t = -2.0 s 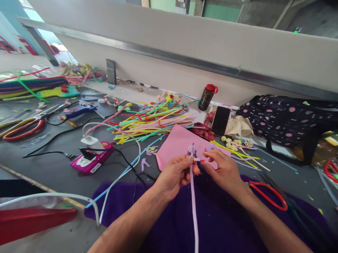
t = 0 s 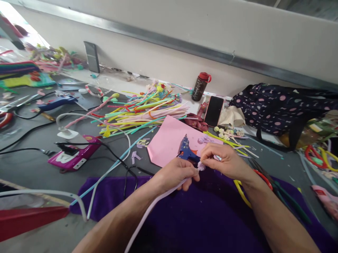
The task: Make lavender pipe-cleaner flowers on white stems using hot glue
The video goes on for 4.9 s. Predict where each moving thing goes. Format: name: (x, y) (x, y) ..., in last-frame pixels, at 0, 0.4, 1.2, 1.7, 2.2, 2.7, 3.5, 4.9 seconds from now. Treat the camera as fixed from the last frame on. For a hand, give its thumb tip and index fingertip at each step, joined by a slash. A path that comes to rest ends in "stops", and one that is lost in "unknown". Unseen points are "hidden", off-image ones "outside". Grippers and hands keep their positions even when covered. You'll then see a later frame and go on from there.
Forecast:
lavender pipe-cleaner flower with long stem: (165, 195) (164, 195) (164, 198) (164, 198) (164, 198) (165, 198) (163, 189) (184, 180)
left hand: (198, 173)/(199, 182) (198, 173)/(199, 183) (197, 174)/(200, 182) (197, 174)/(200, 183) (196, 173)/(201, 182) (198, 172)/(200, 180) (196, 169)/(197, 180) (187, 150)/(193, 154)
right hand: (204, 162)/(203, 165) (204, 163)/(203, 167) (205, 161)/(207, 166) (204, 162)/(206, 167) (204, 162)/(205, 166) (204, 161)/(204, 166) (205, 177)/(195, 156) (188, 162)/(186, 166)

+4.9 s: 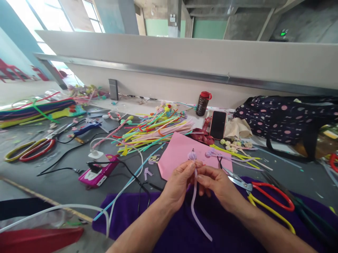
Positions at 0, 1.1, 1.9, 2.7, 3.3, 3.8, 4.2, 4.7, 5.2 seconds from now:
lavender pipe-cleaner flower with long stem: (194, 193) (212, 197) (213, 197) (209, 196) (184, 198) (170, 198) (196, 201) (199, 202) (215, 194)
left hand: (195, 164)/(201, 168) (198, 176)/(196, 159) (198, 174)/(196, 162) (201, 172)/(200, 169) (187, 160)/(187, 161) (178, 155)/(179, 156) (196, 167)/(200, 168) (199, 170)/(204, 167) (200, 177)/(196, 156)
right hand: (197, 176)/(195, 180) (198, 178)/(200, 186) (199, 178)/(199, 186) (200, 175)/(201, 182) (184, 232)/(188, 239) outside (207, 171)/(208, 178) (199, 179)/(201, 186) (203, 182)/(202, 186)

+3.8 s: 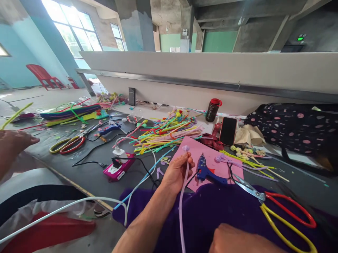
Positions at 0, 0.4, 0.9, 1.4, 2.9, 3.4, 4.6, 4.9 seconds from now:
lavender pipe-cleaner flower with long stem: (182, 194) (205, 199) (209, 201) (224, 194) (221, 198) (211, 193) (181, 202) (181, 203)
left hand: (190, 155)/(190, 157) (206, 168)/(209, 169) (209, 171)/(213, 169) (210, 176)/(206, 157) (207, 168)/(208, 173) (203, 167)/(204, 169) (194, 170)/(196, 177) (192, 170)/(195, 179)
right hand: outside (216, 172)/(218, 179) (209, 179)/(211, 186) (213, 183)/(212, 187) (210, 183)/(213, 190) (208, 189)/(212, 196) (183, 166)/(181, 168) (171, 164)/(171, 167)

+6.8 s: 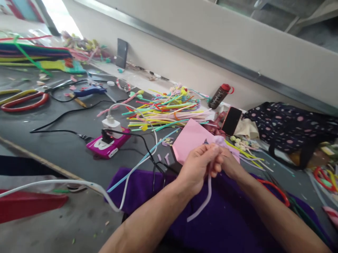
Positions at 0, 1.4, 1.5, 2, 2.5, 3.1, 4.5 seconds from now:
lavender pipe-cleaner flower with long stem: (210, 183) (219, 192) (222, 193) (225, 197) (225, 197) (227, 192) (229, 190)
short lavender pipe-cleaner piece: hidden (231, 189) (235, 181) (233, 181) (231, 183) (243, 179) (244, 183)
left hand: (220, 147)/(220, 155) (233, 162)/(229, 165) (236, 165)/(231, 169) (237, 169)/(236, 175) (235, 171)/(238, 179) (247, 174)/(242, 179) (252, 180)/(243, 184)
right hand: (208, 155)/(209, 158) (236, 193)/(237, 199) (239, 187)/(239, 193) (238, 184)/(238, 189) (235, 186)/(238, 191) (248, 183)/(249, 188) (251, 182)/(246, 183)

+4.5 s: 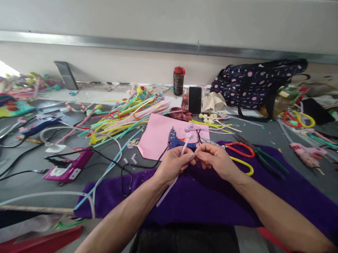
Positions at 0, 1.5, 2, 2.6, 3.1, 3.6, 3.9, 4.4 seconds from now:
lavender pipe-cleaner flower with long stem: (178, 169) (183, 171) (181, 173) (181, 174) (177, 171) (181, 174) (191, 174) (197, 175)
short lavender pipe-cleaner piece: (194, 157) (201, 162) (197, 153) (200, 160) (195, 165) (191, 170) stops
left hand: (195, 152)/(193, 158) (201, 159)/(199, 163) (195, 153)/(192, 159) (199, 158)/(197, 164) (185, 146)/(193, 154) (181, 144)/(192, 148) (186, 146)/(198, 146) (188, 148)/(191, 148)
right hand: (197, 154)/(196, 156) (202, 158)/(203, 163) (203, 149)/(200, 146) (199, 159)/(200, 161) (197, 164)/(197, 167) (199, 161)/(197, 165) (189, 164)/(188, 171) (189, 164)/(193, 172)

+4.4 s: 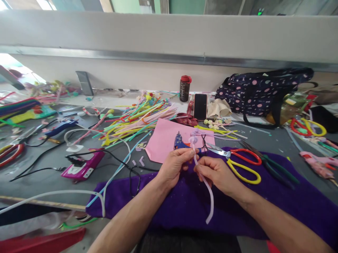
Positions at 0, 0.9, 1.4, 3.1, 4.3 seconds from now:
lavender pipe-cleaner flower with long stem: (204, 179) (180, 171) (189, 176) (195, 175) (194, 175)
blue hot glue gun: (180, 143) (184, 148) (205, 124) hidden (215, 159)
pink sheet: (171, 139) (171, 139) (170, 132) (168, 136) (168, 136)
left hand: (195, 151)/(198, 152) (177, 142)/(177, 145) (182, 144)/(182, 148) (188, 146)/(189, 153) (186, 145)/(188, 152)
right hand: (196, 167)/(200, 176) (188, 153)/(185, 143) (207, 130)/(199, 129) unknown

